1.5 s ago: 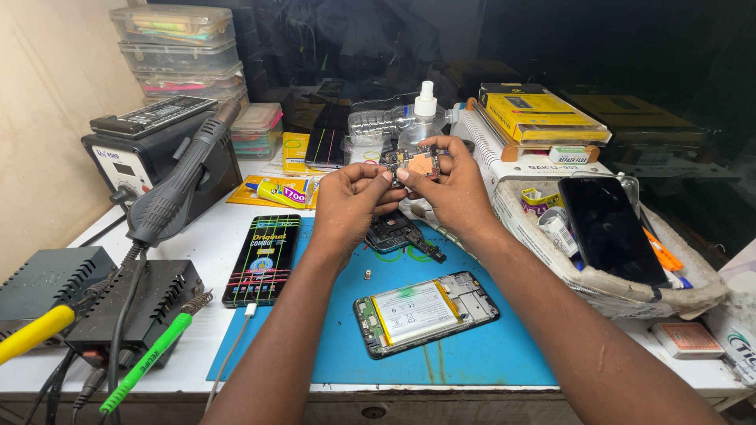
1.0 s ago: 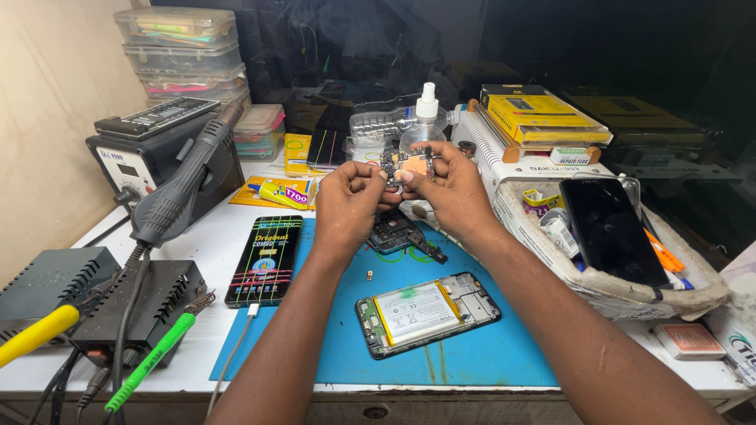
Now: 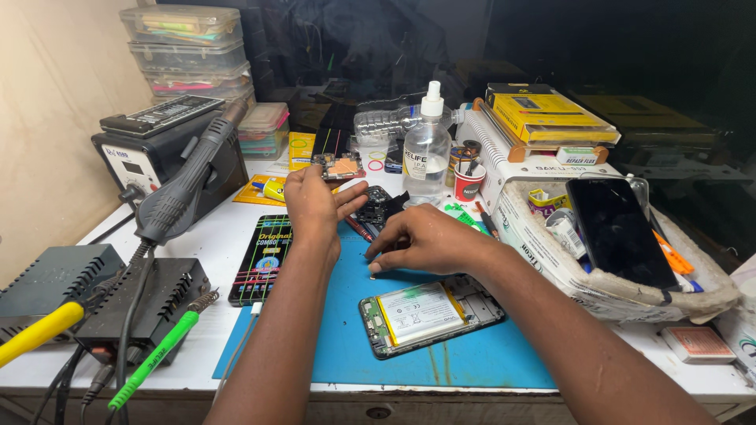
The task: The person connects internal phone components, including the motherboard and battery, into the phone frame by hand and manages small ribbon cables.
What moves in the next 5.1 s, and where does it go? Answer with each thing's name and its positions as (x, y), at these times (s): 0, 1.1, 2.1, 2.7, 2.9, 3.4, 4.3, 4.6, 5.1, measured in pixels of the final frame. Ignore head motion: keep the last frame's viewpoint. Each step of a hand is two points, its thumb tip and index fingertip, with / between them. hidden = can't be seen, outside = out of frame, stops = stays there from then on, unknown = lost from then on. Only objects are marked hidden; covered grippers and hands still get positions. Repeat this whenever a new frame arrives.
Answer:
phone motherboard with copper shield: (340, 166) (377, 176) (383, 179) (379, 175) (379, 176) (384, 177) (386, 167) (397, 176) (443, 130)
tiny camera module: (373, 275) (402, 174) hidden hidden hidden hidden hidden hidden hidden
left hand: (316, 164)/(322, 168) (377, 187)/(375, 174) (399, 188)/(395, 181) (387, 187)/(387, 176) (391, 185)/(391, 175) (398, 186)/(397, 175) (383, 169)/(382, 165) (397, 178)/(393, 174) (450, 318)/(416, 277)
right hand: (373, 273)/(369, 259) (405, 184)/(404, 172) (400, 192)/(401, 185) (407, 179)/(399, 163) (404, 179)/(395, 170) (405, 177)/(398, 169) (401, 181)/(404, 164) (410, 176)/(411, 163) (454, 140)/(456, 130)

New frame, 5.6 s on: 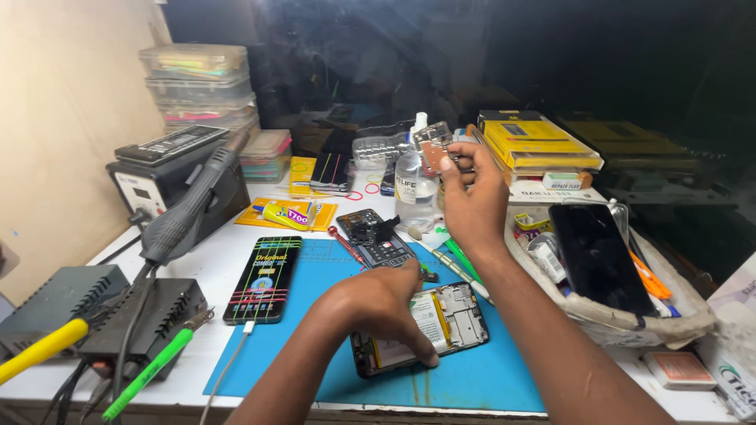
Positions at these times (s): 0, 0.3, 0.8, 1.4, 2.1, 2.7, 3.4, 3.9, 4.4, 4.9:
phone motherboard with copper shield: (433, 149) (462, 138) (419, 132) (396, 162) (375, 190) (373, 201) (375, 204) (373, 206) (378, 203) (371, 193)
open phone frame with battery: (422, 328) (411, 277) (369, 229) (383, 247) (376, 253) (377, 253) (376, 253) (376, 254) (378, 251) (376, 237)
left hand: (425, 365)/(405, 279) (418, 297)/(412, 249) (378, 199)/(371, 202) (338, 173)/(375, 210) (316, 165)/(358, 222) (321, 164)/(358, 219) (332, 165)/(370, 213) (348, 184)/(372, 201) (355, 189)/(371, 215) (342, 182)/(367, 196)
right hand: (444, 162)/(447, 151) (467, 150)/(475, 136) (431, 145)/(442, 130) (412, 157)/(415, 147) (397, 182)/(397, 174) (392, 190)/(392, 185) (391, 190)/(393, 188) (391, 194)/(393, 191) (394, 194)/(405, 180) (394, 185)/(390, 187)

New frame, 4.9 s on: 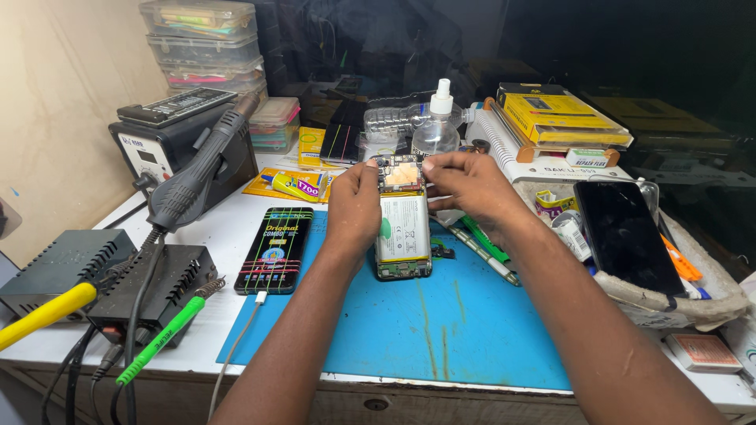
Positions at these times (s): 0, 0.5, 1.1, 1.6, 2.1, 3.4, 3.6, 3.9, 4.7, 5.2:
left hand: (373, 160)/(395, 177) (374, 159)/(396, 175) (395, 169)/(398, 175) (398, 173)/(400, 171) (392, 181)/(405, 168) (410, 184)/(404, 164) (410, 185)/(405, 166) (410, 183)/(397, 155) stops

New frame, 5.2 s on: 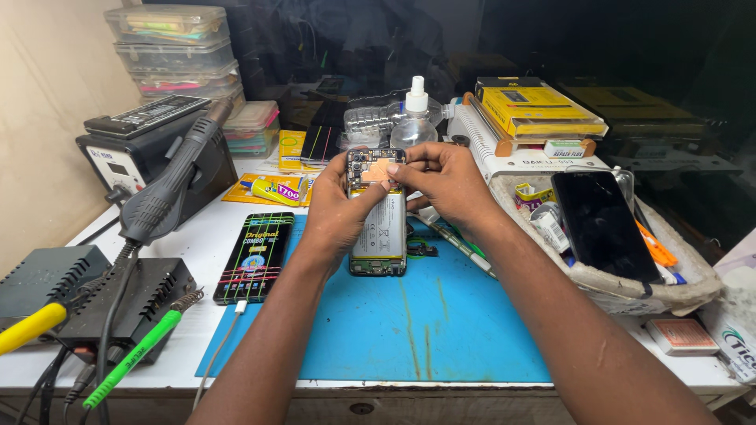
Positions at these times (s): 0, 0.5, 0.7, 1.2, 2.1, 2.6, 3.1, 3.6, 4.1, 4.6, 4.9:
left hand: (388, 184)/(372, 154) (376, 177)/(373, 151) (365, 174)/(368, 154) (369, 177)/(370, 153) (360, 177)/(359, 153) (360, 176)/(359, 153) (348, 168)/(365, 153) (353, 175)/(365, 151) (356, 175)/(370, 152) stops
right hand: (395, 169)/(394, 168) (396, 167)/(396, 164) (395, 167)/(397, 165) (398, 168)/(398, 164) (397, 172)/(389, 152) (391, 175)/(396, 155) (391, 177)/(399, 154) (392, 176)/(398, 152) (391, 176)/(399, 152) (395, 174)/(396, 154) (395, 170)/(398, 148)

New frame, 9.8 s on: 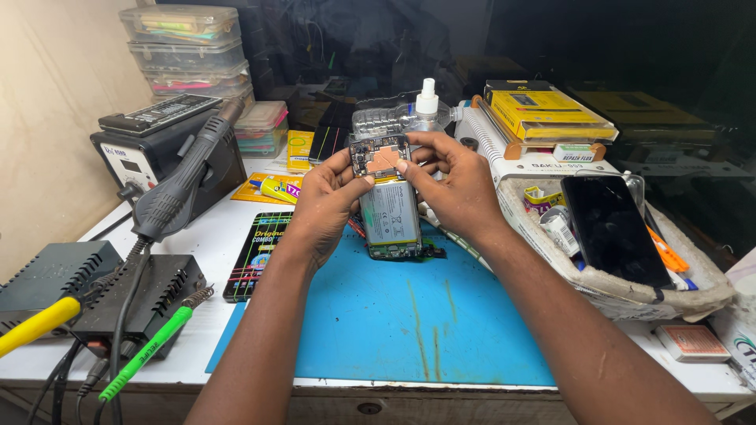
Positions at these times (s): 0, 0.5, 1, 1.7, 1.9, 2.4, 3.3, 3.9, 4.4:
phone motherboard with copper shield: (380, 157) (380, 157) (380, 156) (293, 152) (284, 156) (284, 167) stops
open phone frame with battery: (387, 199) (388, 200) (386, 199) (326, 178) (319, 177) (318, 183) (317, 186) stops
small black speaker module: (432, 251) (432, 251) (432, 251) (432, 251) (406, 254) (411, 252) (395, 261) stops
left hand: (372, 180)/(375, 150) (374, 180)/(376, 149) (372, 180)/(372, 146) (289, 165)/(297, 157) (285, 169)/(289, 162) (284, 172)/(296, 158) (281, 170)/(269, 173) (278, 160)/(266, 176) (278, 159)/(260, 181)
right hand: (404, 168)/(406, 139) (404, 168)/(408, 142) (405, 168)/(409, 142) (390, 212)/(394, 212) (394, 260)/(409, 247) (407, 246)/(411, 242) (380, 230)/(397, 232) (366, 235)/(386, 248) (388, 234)/(398, 237)

